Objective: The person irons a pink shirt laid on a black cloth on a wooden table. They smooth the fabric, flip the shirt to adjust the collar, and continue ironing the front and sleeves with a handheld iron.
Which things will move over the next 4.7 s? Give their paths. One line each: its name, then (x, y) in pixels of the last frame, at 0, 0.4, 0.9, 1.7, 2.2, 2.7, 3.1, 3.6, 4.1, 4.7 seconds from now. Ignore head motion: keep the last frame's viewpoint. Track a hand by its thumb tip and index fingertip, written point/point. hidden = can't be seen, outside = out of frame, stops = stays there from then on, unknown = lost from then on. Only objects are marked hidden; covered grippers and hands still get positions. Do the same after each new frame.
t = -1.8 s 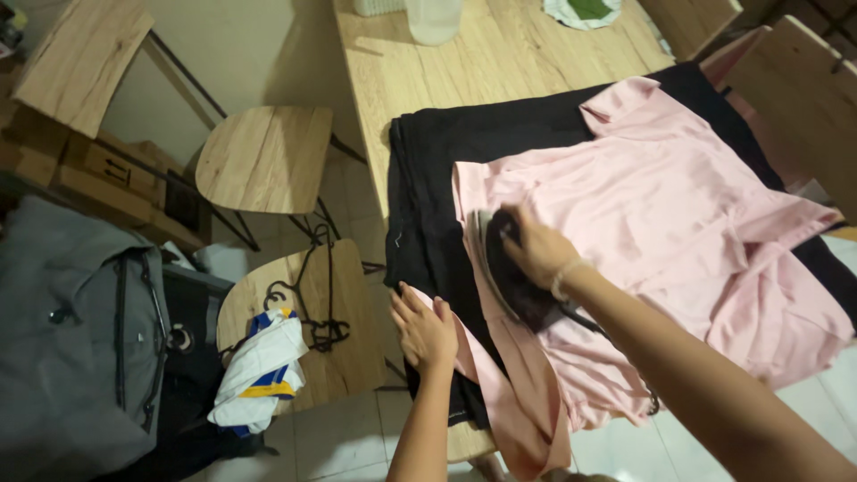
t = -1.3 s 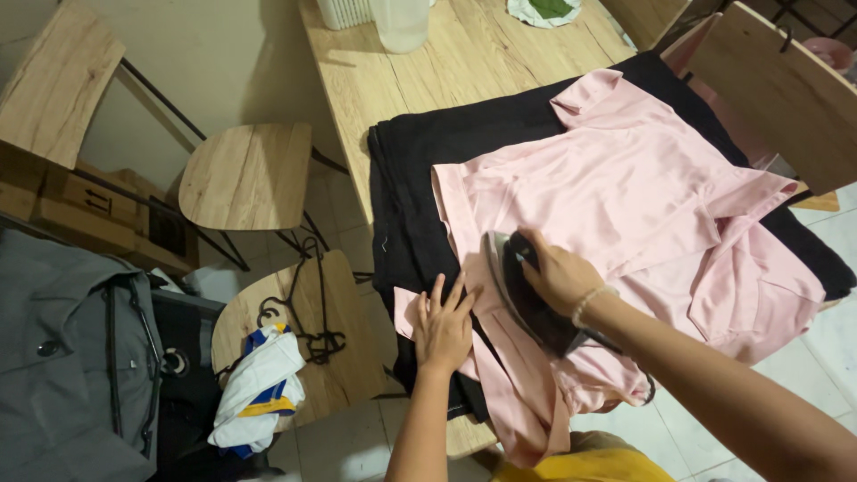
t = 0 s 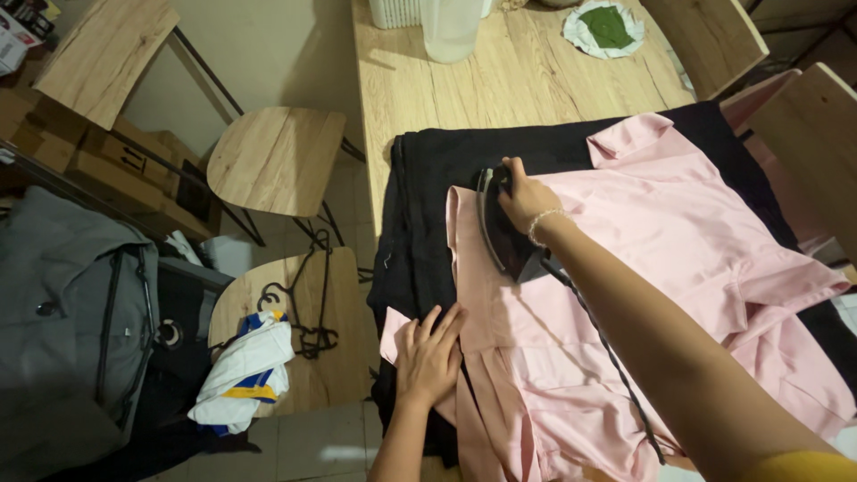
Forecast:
black corded clothes iron: (509, 225) (528, 307) (522, 295) (507, 222) (528, 327) (519, 310) (509, 239) (508, 218) (540, 292) (559, 312)
right hand: (501, 192)/(508, 161) (523, 287)/(528, 250) (515, 265)/(522, 233) (503, 189)/(513, 158) (520, 299)/(528, 261) (515, 283)/(523, 247) (501, 205)/(509, 178) (501, 183)/(511, 155) (534, 265)/(540, 232) (555, 285)/(564, 249)

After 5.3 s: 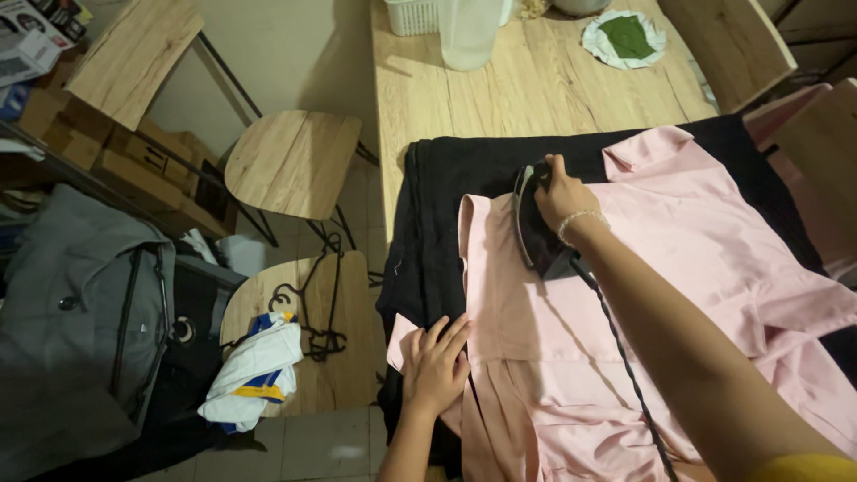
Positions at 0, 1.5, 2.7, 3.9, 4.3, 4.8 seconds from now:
black corded clothes iron: (541, 221) (582, 292) (579, 260) (599, 243) (589, 208) (612, 267)
left hand: (462, 356)/(469, 323) (457, 352)/(464, 320) (453, 354)/(469, 324) (496, 302)/(485, 267) stops
right hand: (539, 186)/(551, 157) (580, 264)/(592, 231) (577, 233)/(584, 198) (598, 216)/(606, 183) (589, 180)/(596, 149) (611, 238)/(619, 208)

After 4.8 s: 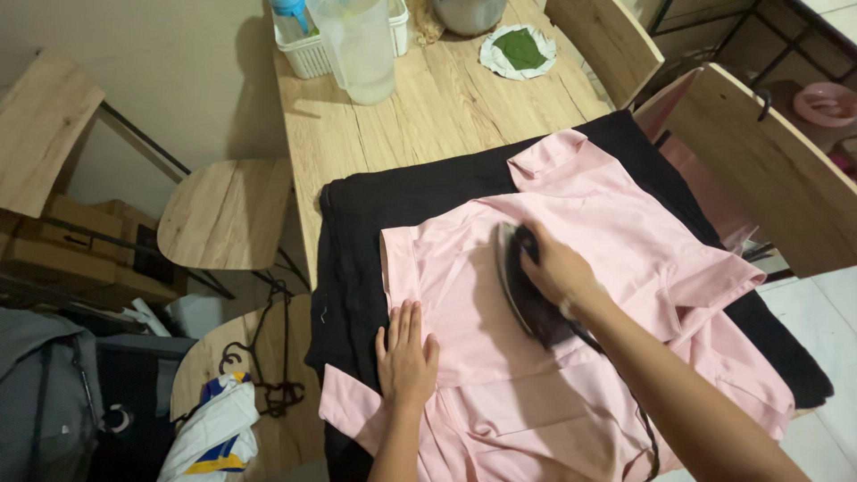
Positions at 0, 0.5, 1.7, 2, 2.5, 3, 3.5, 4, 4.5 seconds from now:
black corded clothes iron: (530, 284) (571, 363) (567, 296) (600, 354) (562, 257) (557, 232) (597, 348) (586, 305) (573, 221)
right hand: (523, 256)/(527, 224) (570, 334)/(576, 292) (565, 272)/(573, 236) (606, 330)/(614, 283) (566, 231)/(573, 198) (558, 200)/(568, 169) (599, 317)/(614, 283) (590, 275)/(609, 243) (577, 189)/(589, 161)

